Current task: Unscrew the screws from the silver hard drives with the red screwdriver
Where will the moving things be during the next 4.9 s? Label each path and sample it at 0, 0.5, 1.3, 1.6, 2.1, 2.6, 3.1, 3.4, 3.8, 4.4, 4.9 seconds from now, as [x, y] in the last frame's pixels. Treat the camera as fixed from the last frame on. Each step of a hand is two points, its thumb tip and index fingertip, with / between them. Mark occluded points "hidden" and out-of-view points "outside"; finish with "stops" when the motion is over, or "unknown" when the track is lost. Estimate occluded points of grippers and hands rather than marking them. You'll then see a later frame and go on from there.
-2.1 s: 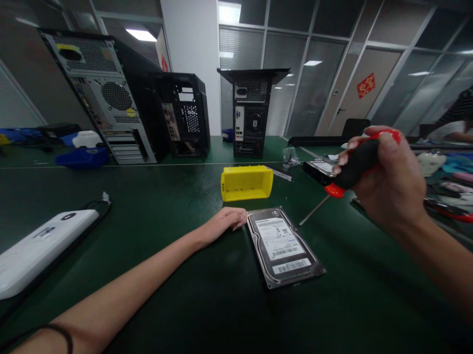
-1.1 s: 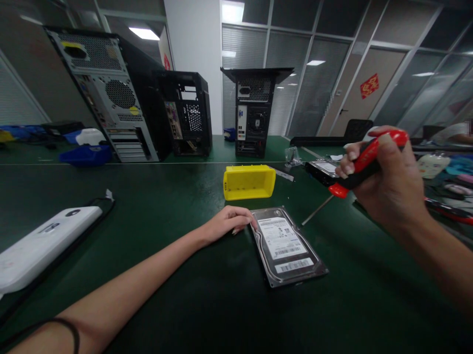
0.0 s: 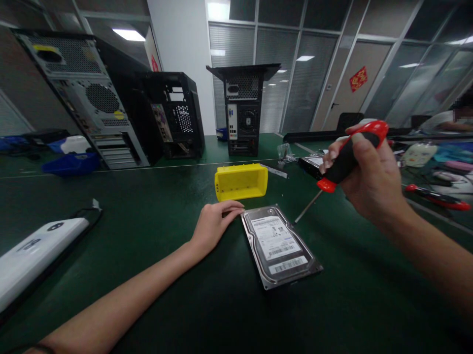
red and black screwdriver: [341, 165] [344, 165] [344, 165] [343, 163] [331, 159] [257, 145] [254, 148] [250, 151] [242, 154] stops
left hand: [243, 210]/[246, 209] [242, 210]/[246, 206] [244, 209]/[246, 207] [244, 209]/[246, 207] [242, 208]/[245, 205] [239, 202]/[244, 203] stops
right hand: [353, 139]/[350, 132] [351, 140]/[351, 132] [355, 139]/[350, 131] [368, 140]/[355, 124] [352, 126]/[330, 122] [260, 114]/[253, 118] [258, 118]/[250, 119] [251, 123]/[244, 122] [237, 125]/[238, 123] [248, 115]/[240, 116] [248, 114]/[240, 115]

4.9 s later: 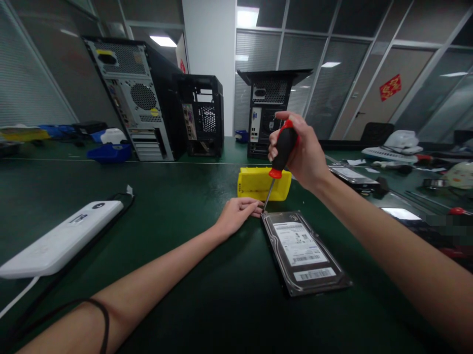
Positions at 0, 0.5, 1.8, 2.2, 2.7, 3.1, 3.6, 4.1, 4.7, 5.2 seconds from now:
red and black screwdriver: [281, 155] [281, 156] [278, 157] [324, 152] [463, 221] hidden [425, 227] [399, 205] [406, 199] [406, 199]
left hand: [260, 204]/[264, 205] [258, 203]/[259, 195] [239, 195]/[239, 204] [238, 190]/[243, 201] [255, 198]/[256, 205] [264, 209]/[267, 209] [267, 213]/[268, 213] [272, 214]/[271, 214] [270, 211]/[270, 213] [268, 208]/[270, 214]
right hand: [293, 117]/[280, 118] [294, 119]/[281, 127] [285, 134]/[281, 128] [337, 129]/[340, 117] [439, 188]/[430, 188] [410, 197]/[403, 194] [366, 210]/[365, 198] [361, 218]/[351, 205] [350, 218]/[343, 213] [338, 221]/[330, 220]

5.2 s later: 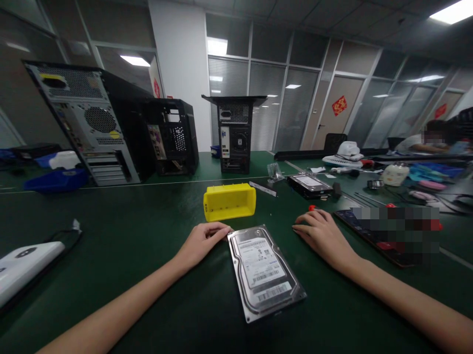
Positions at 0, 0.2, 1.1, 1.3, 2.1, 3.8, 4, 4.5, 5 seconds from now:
yellow plastic bin: [230, 202] [230, 202] [220, 198] [202, 187] [189, 187] [173, 188] [178, 189] [179, 191] [185, 193]
left hand: [230, 229]/[235, 234] [230, 229]/[235, 234] [199, 186]/[193, 192] [177, 178]/[171, 184] [167, 189]/[164, 197] [151, 195]/[151, 202] [155, 194]/[153, 202] [157, 195]/[156, 203] [165, 194]/[163, 201]
right hand: [298, 231]/[293, 231] [295, 234]/[288, 232] [278, 229]/[272, 227] [277, 220]/[271, 214] [277, 202]/[277, 197] [236, 205]/[236, 198] [240, 199]/[240, 193] [242, 208]/[238, 203] [245, 205]/[241, 199]

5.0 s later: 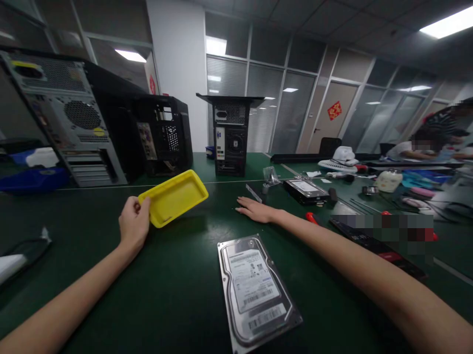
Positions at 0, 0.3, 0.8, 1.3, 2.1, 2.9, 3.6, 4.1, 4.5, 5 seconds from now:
yellow plastic bin: [173, 198] [183, 205] [181, 205] [184, 208] [184, 206] [194, 209] [210, 205] [212, 205] [214, 204] [220, 206]
left hand: [150, 199]/[148, 207] [161, 200]/[158, 205] [161, 199]/[157, 203] [163, 201]/[159, 205] [164, 199]/[160, 204] [175, 206]/[168, 211] [186, 215]/[183, 204] [189, 221]/[189, 209] [191, 223]/[191, 210] [198, 226]/[199, 218]
right hand: [238, 212]/[235, 205] [248, 220]/[241, 211] [239, 225]/[232, 217] [269, 183]/[269, 179] [262, 184]/[263, 182] [243, 222]/[236, 214] [268, 238]/[256, 223] [269, 236]/[262, 227] [278, 236]/[265, 229] [276, 234]/[265, 231]

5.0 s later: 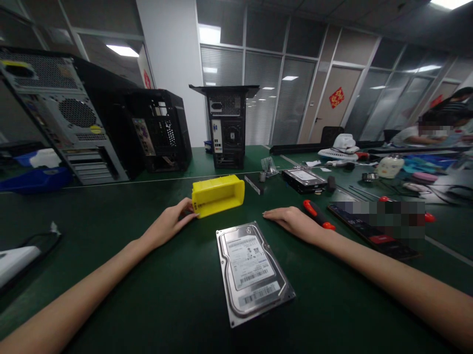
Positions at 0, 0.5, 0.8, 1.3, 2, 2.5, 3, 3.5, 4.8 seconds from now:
yellow plastic bin: [218, 196] [231, 198] stops
left hand: [197, 216]/[198, 209] [208, 217]/[210, 213] [209, 219]/[210, 215] [209, 219]/[210, 216] [207, 225]/[205, 220] [208, 225]/[208, 215] [210, 223]/[210, 215] [209, 219]/[209, 215] [210, 221]/[208, 221]
right hand: [273, 220]/[262, 218] [269, 225]/[264, 217] [269, 219]/[265, 212] [215, 212]/[214, 206] [221, 216]/[220, 215] [271, 209]/[268, 207] [276, 224]/[262, 216] [277, 227]/[272, 222] [215, 209]/[215, 206]

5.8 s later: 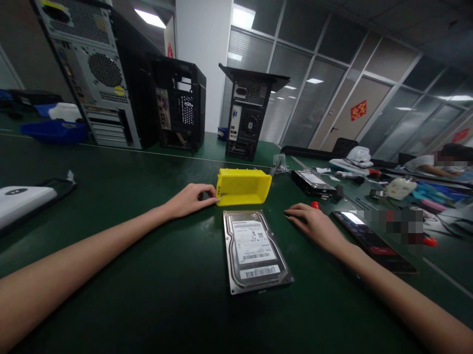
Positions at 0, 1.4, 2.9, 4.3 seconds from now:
left hand: [220, 201]/[217, 201] [219, 199]/[217, 199] [215, 202]/[207, 210] [242, 298]/[217, 294]

